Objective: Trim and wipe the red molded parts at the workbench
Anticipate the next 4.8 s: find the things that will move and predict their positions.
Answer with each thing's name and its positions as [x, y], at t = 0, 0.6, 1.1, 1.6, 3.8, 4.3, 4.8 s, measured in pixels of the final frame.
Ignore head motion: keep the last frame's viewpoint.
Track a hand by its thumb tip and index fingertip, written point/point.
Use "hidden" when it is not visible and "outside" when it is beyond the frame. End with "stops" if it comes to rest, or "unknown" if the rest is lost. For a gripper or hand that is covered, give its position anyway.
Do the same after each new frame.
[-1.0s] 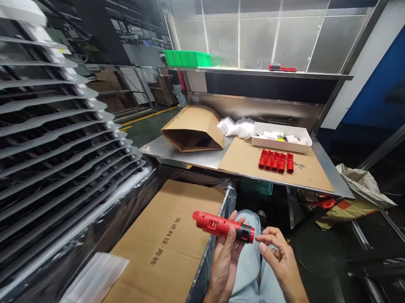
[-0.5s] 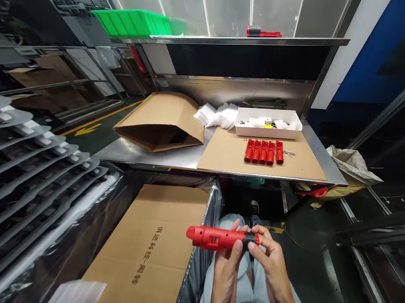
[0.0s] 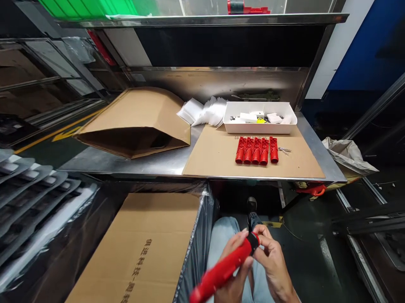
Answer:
red and black molded tool housing: [227, 268] [218, 238] [230, 243] [227, 244] [223, 230] [229, 244] [230, 246]
metal nail clipper: [285, 151] [285, 151] [285, 151] [285, 151] [294, 168] [250, 266] [248, 276]
left hand: [249, 252]/[243, 234] [221, 236]/[224, 221] [228, 241]/[232, 225] [225, 240]/[231, 226] [223, 230]/[232, 224] [219, 235]/[228, 218] [220, 238]/[231, 216]
right hand: [250, 245]/[244, 250] [246, 259]/[244, 245] [246, 260]/[243, 263] [245, 268]/[242, 257] [295, 172]/[292, 169] [246, 286]/[243, 260] [243, 291]/[245, 273]

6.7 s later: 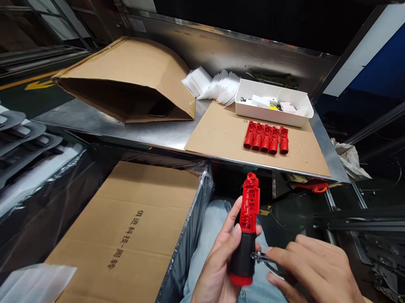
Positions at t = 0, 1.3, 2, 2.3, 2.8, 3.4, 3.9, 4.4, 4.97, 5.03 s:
metal nail clipper: [267, 262] [264, 260] [266, 261] [266, 259] [277, 251] [267, 257] [290, 252] [266, 254] [278, 248] [273, 249]
right hand: [270, 273]/[270, 258] [271, 272]/[267, 258] [267, 270]/[267, 256] [266, 267]/[266, 257] [286, 262]/[280, 253] [270, 269]/[270, 255] [289, 262]/[281, 251] [270, 267]/[267, 250] [283, 257]/[277, 246] [279, 259]/[274, 247]

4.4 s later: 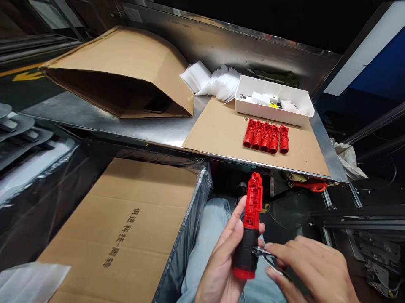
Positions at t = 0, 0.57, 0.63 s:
metal nail clipper: [267, 256] [279, 250] [275, 251]
right hand: [272, 270]/[268, 252] [284, 259]/[278, 248] [281, 261]/[276, 248]

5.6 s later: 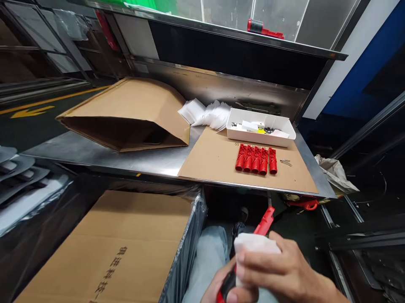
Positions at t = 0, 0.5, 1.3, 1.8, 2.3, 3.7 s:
red and black molded tool housing: hidden [240, 257] hidden hidden [232, 221] [188, 181]
white wiping pad: [254, 247] [253, 232] [248, 236] [261, 207] [249, 190] [205, 153]
right hand: [267, 258]/[251, 249] [261, 246]/[245, 239] [256, 247]/[240, 225] [263, 230]/[251, 212] [247, 205]/[238, 190] [205, 166]/[198, 159]

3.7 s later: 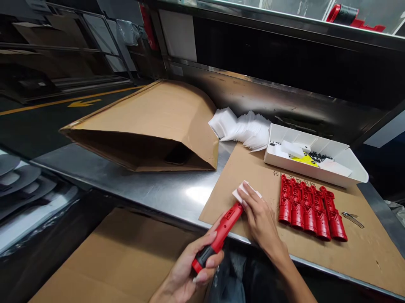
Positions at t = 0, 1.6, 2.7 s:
red and black molded tool housing: [219, 237] [236, 246] [231, 239]
white wiping pad: [245, 193] [243, 236] [237, 195]
left hand: [219, 234]/[229, 227] [239, 251]/[230, 230] [236, 245]/[223, 228]
right hand: [245, 216]/[236, 200] [237, 231]/[233, 210] [237, 214]/[230, 203]

